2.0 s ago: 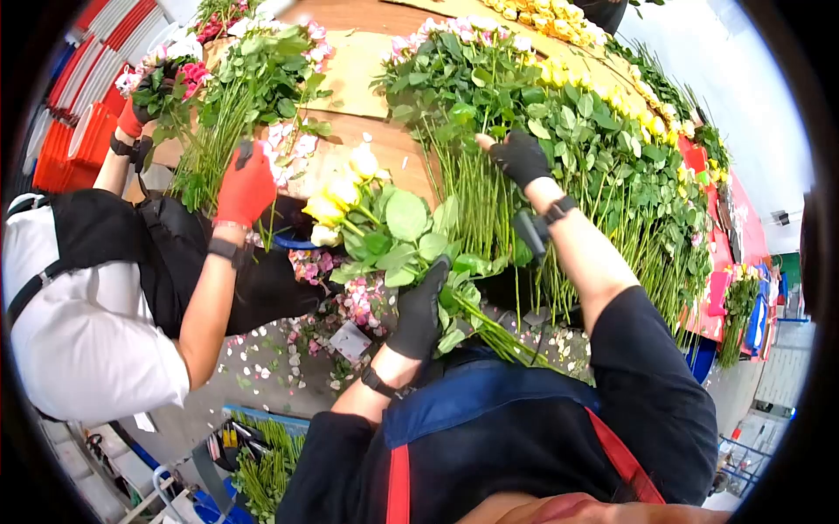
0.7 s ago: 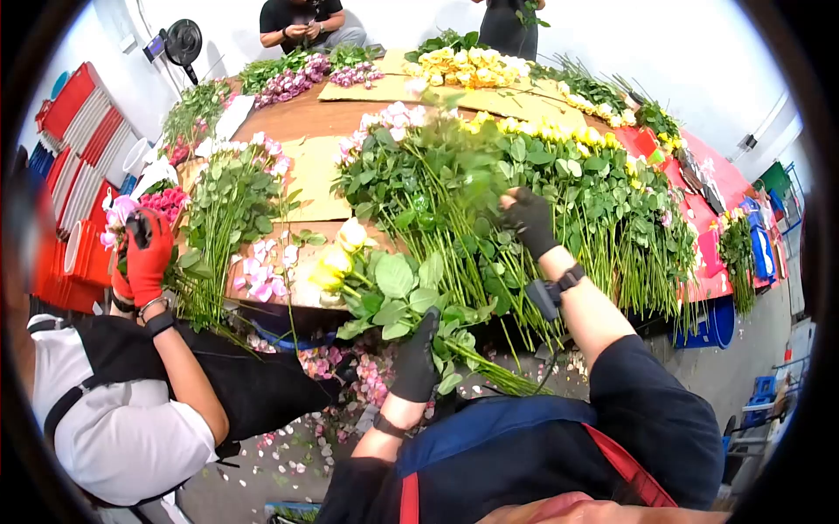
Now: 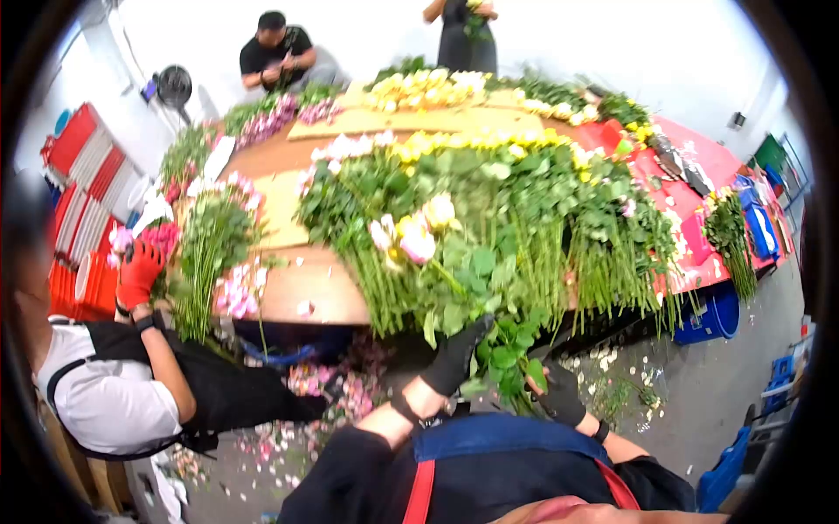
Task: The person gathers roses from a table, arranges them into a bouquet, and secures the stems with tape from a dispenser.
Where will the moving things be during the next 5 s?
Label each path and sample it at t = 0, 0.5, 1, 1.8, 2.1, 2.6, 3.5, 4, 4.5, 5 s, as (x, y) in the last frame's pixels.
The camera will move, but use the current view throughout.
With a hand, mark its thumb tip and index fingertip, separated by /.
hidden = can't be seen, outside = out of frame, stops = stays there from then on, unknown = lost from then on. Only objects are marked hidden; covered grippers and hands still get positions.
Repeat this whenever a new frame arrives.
bouquet of yellow, cream and pink roses: (472, 295) (635, 329) (703, 323) (709, 270) (696, 270) (705, 276) (724, 261) (727, 276) (734, 232) (737, 223)
left hand: (483, 323)/(496, 315) (644, 366)/(643, 358) (713, 345)/(712, 352) (733, 285)/(733, 282) (718, 276)/(714, 271) (736, 271)/(725, 270) (735, 263)/(725, 259) (745, 270)/(736, 273) (765, 250)/(770, 242) (730, 257)/(729, 248)
right hand: (530, 377)/(534, 371) (659, 394)/(657, 394) (701, 388)/(709, 371) (733, 303)/(730, 296) (711, 246)/(710, 248) (714, 275)/(713, 271) (746, 244)/(743, 245) (738, 272)/(734, 267) (756, 260)/(756, 256) (746, 241)/(748, 236)

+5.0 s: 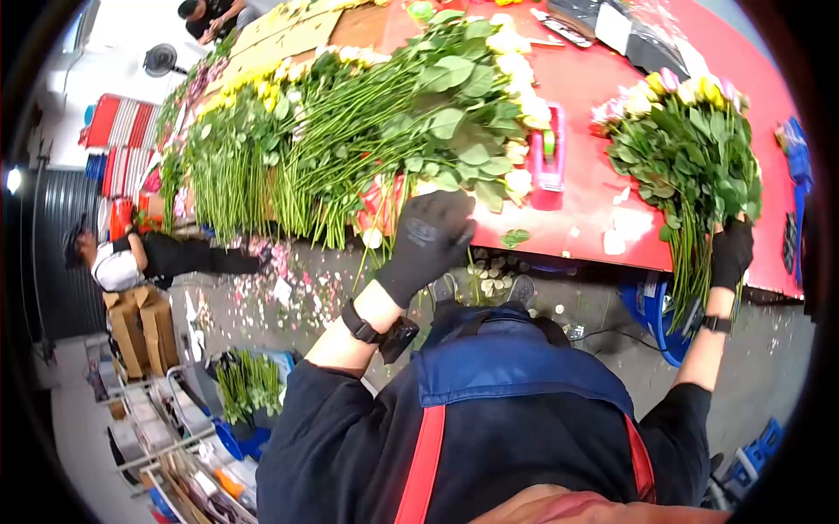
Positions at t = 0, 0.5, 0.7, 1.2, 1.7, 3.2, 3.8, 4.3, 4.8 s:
bouquet of yellow, cream and pink roses: (714, 164) (682, 176) (682, 176) (682, 176) (682, 176) hidden hidden hidden hidden
bouquet of cream, pale pink and yellow roses: hidden hidden hidden (443, 118) (343, 139) (229, 207) (220, 193) (220, 194) (208, 200)
pale pink spray rose stem: hidden hidden hidden hidden hidden (289, 142) (296, 146) (273, 162) (211, 152)
left hand: (473, 226)/(472, 202) (358, 135)/(343, 74) (345, 133)/(345, 100) (333, 164)/(320, 129) (288, 222)/(299, 199) (228, 227)/(236, 215) (220, 203)/(232, 199) (220, 205)/(230, 195) (218, 217)/(215, 200)
right hand: (724, 220)/(739, 213) (380, 184)/(384, 193) (382, 155)/(382, 166) (404, 145)/(423, 159) (343, 236)/(351, 236) (291, 132)/(296, 126) (304, 156)/(323, 143) (282, 170)/(298, 160) (211, 153)/(222, 150)

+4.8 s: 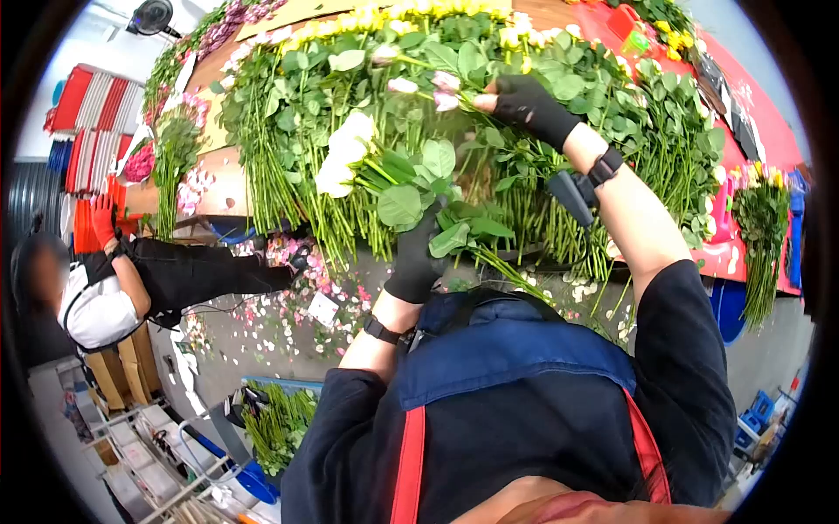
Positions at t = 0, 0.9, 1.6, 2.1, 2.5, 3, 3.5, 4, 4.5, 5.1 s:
bouquet of cream, pale pink and yellow roses: (419, 194) (345, 204) (353, 204) (317, 217) (304, 207) (353, 208) (373, 174) (395, 159) (399, 154) (362, 126)
pale pink spray rose stem: (488, 100) (376, 165) (367, 154) (290, 202) (275, 192) hidden hidden hidden hidden hidden
left hand: (464, 233)/(450, 198) (374, 237)/(371, 206) (370, 211)/(397, 197) (360, 226)/(383, 220) (336, 242)/(355, 232) (359, 227)/(390, 222) (402, 175)/(420, 171) (425, 169)/(436, 164) (434, 157)/(444, 151) (398, 155)/(405, 137)
right hand: (480, 101)/(489, 103) (393, 193)/(403, 186) (405, 172)/(408, 154) (323, 213)/(328, 196) (298, 203)/(313, 185) (402, 166)/(406, 174) (664, 104)/(679, 100) (596, 130)/(605, 137) (607, 113)/(617, 115) (429, 170)/(429, 158)

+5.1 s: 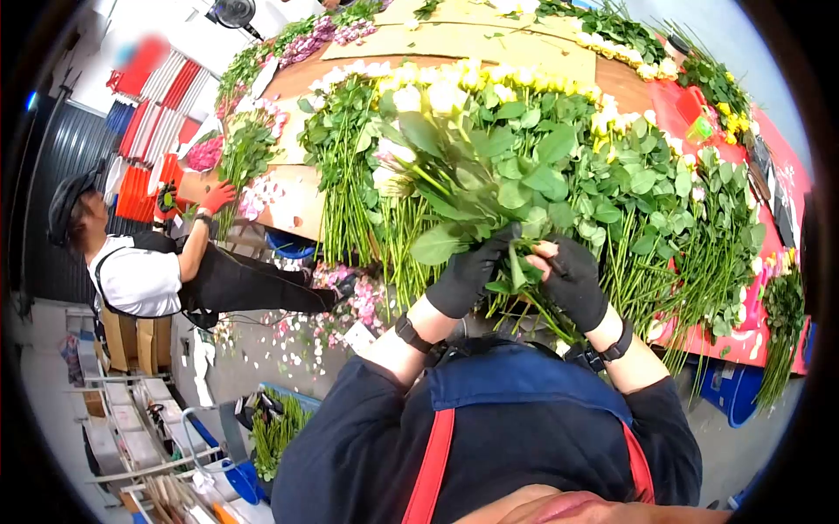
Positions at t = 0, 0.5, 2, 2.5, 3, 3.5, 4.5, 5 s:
bouquet of cream, pale pink and yellow roses: (478, 203) (446, 237) (373, 244) (346, 240) (294, 250) (254, 259) (307, 247) (357, 289)
pair of yellow roses: hidden hidden (569, 221) (422, 191) (293, 233) hidden hidden hidden
long-stemmed pink rose: hidden hidden hidden hidden hidden hidden (361, 164) (425, 218)
left hand: (506, 238)/(512, 220) (456, 261)/(482, 266) (377, 271)/(398, 258) (354, 260)/(374, 258) (285, 279)/(302, 268) (260, 267)/(275, 255) (310, 258)/(321, 243) (362, 295)/(387, 281)
right hand: (532, 259)/(536, 250) (486, 300)/(496, 297) (525, 249)/(523, 258) (416, 293)/(425, 286) (325, 301)/(338, 299) (318, 172)/(351, 171) (389, 205)/(397, 197) (457, 307)/(464, 300)

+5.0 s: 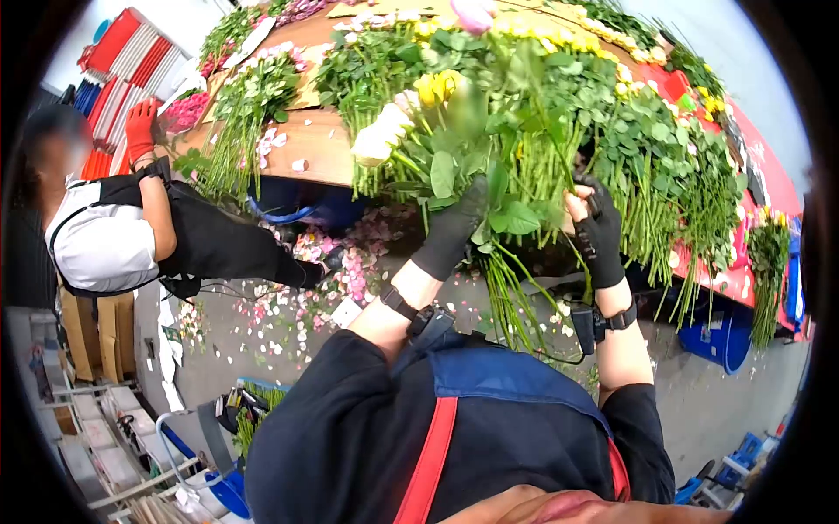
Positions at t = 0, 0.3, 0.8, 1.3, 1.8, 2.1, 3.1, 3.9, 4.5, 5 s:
bouquet of cream, pale pink and yellow roses: (461, 183) (535, 189) (680, 251) (741, 294) (733, 255) (732, 250) (746, 270) (759, 280) (773, 293) (786, 270)
long-stemmed pink rose: (537, 111) (547, 189) hidden hidden hidden hidden hidden hidden hidden hidden
left hand: (480, 182)/(492, 176) (568, 216)/(578, 208) (712, 287)/(714, 298) (743, 345)/(757, 345) (749, 287)/(746, 278) (749, 278)/(744, 268) (761, 283)/(758, 274) (768, 303)/(766, 291) (773, 319)/(774, 306) (793, 317)/(799, 306)
right hand: (570, 198)/(573, 192) (602, 275)/(606, 270) (670, 341)/(696, 317) (731, 359)/(734, 348) (755, 264)/(753, 267) (765, 270)/(763, 271) (768, 277)/(764, 279) (776, 310)/(773, 306) (777, 342)/(788, 332) (779, 306)/(780, 306)

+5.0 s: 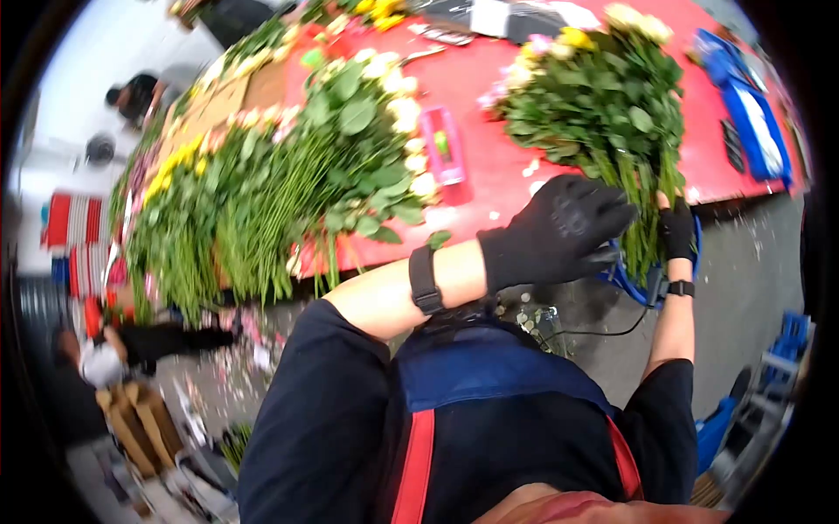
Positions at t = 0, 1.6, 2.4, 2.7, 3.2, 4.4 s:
bouquet of cream, pale pink and yellow roses: (642, 118) (606, 119) stops
small bunch of cream roses: hidden (316, 144) (217, 234) (215, 277) (185, 299) (176, 245)
left hand: (609, 254)/(631, 209) (313, 249)/(303, 217) (215, 264)/(221, 253) (219, 310)/(219, 305) (190, 323)/(190, 314) (182, 255)/(189, 252)
right hand: (663, 195)/(673, 192) (311, 147)/(316, 149) (274, 304)/(282, 296) (288, 347)/(289, 334) (227, 362)/(233, 352) (191, 247)/(196, 242)

